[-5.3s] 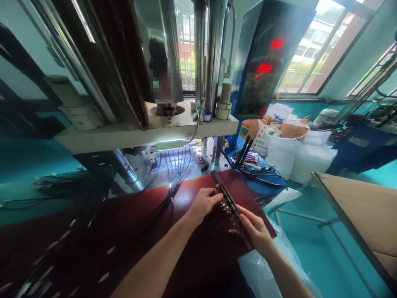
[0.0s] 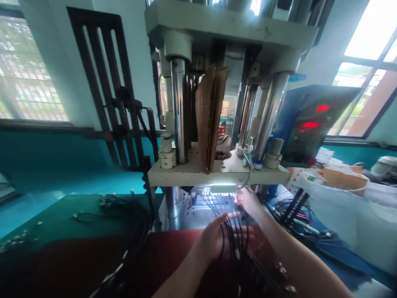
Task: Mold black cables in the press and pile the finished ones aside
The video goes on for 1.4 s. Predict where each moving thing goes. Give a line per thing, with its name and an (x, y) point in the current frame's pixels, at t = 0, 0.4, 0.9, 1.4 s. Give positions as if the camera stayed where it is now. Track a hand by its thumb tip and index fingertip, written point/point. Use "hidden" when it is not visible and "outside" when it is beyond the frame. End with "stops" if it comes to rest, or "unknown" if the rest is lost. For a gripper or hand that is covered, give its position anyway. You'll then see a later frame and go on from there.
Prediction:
slotted metal fixture bar: hidden (237, 210) (285, 233) (290, 249)
bunch of black cables: (232, 240) (253, 258) outside outside
left hand: (227, 214)/(240, 216) (258, 242)/(266, 253) outside outside
right hand: (239, 185)/(237, 189) (269, 206)/(266, 209) (320, 238)/(316, 240) (313, 274)/(311, 267)

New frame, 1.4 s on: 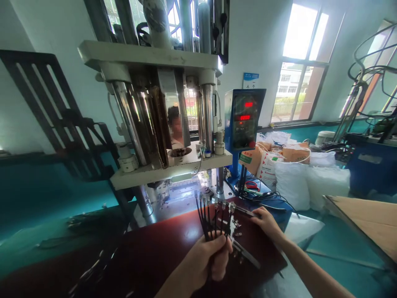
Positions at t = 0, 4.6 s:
slotted metal fixture bar: (244, 252) (219, 199)
slotted metal fixture bar: (239, 209) (244, 217)
left hand: (227, 235)/(230, 249) (187, 252)/(184, 254)
right hand: (253, 219)/(252, 216) (227, 200)/(222, 200)

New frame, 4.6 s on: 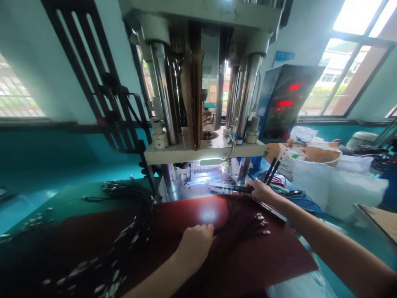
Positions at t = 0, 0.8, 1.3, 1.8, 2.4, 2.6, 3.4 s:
bunch of black cables: (227, 220) (203, 186) (205, 188) (203, 193) stops
left hand: (213, 234)/(209, 235) (201, 188)/(199, 191) (205, 191)/(201, 192) (199, 178)/(206, 174) (195, 182)/(204, 173) (198, 181)/(207, 174) (200, 179)/(206, 174)

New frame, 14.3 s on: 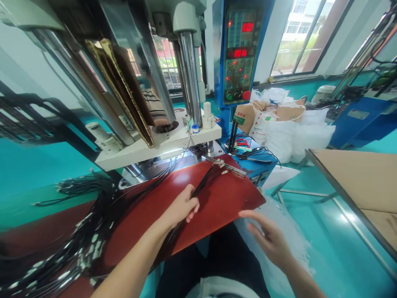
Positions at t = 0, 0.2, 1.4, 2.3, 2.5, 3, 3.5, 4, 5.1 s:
slotted metal fixture bar: (226, 166) (226, 166) (226, 166) (206, 185) (205, 184) (207, 184) (201, 186) (202, 189) (197, 192)
bunch of black cables: (198, 190) (207, 211) (199, 214) (199, 212) (199, 212) (195, 213) (194, 213) (193, 215) (190, 218)
left hand: (198, 200)/(198, 198) (201, 226)/(202, 228) (206, 200)/(205, 206) (209, 201)/(206, 208) (209, 202)/(207, 209) (204, 196)/(200, 202) (202, 195)/(199, 203) (202, 196)/(197, 203) (197, 196)/(191, 202)
right hand: (248, 223)/(241, 213) (218, 215)/(211, 198) (213, 178)/(210, 175) (212, 189)/(206, 189) (210, 192)/(206, 189) (211, 192)/(209, 184) (206, 195)/(205, 186) (208, 195)/(205, 188) (206, 199)/(202, 191)

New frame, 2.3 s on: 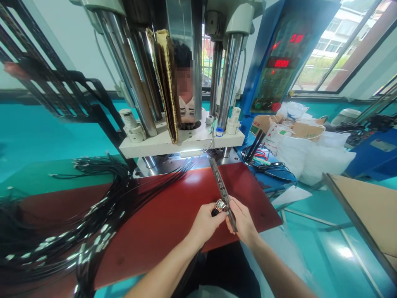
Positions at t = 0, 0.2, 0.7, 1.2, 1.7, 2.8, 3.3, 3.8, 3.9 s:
slotted metal fixture bar: (223, 193) (222, 192) (224, 192) (217, 193) (218, 196) (213, 198) (215, 198) (210, 202) (210, 201)
bunch of black cables: (210, 219) (210, 220) (206, 220) (205, 220) (203, 222) (200, 224) (197, 223) stops
left hand: (226, 212)/(221, 219) (227, 213)/(223, 219) (222, 206)/(217, 211) (221, 205)/(215, 212) (220, 205)/(212, 211) (214, 204)/(207, 209) (204, 194)/(200, 202) stops
right hand: (230, 199)/(222, 197) (228, 202)/(221, 197) (229, 202)/(225, 193) (224, 204)/(220, 194) (225, 205)/(220, 195) (222, 208)/(216, 198) (223, 205)/(217, 197) (218, 210)/(213, 200) (218, 211)/(213, 200)

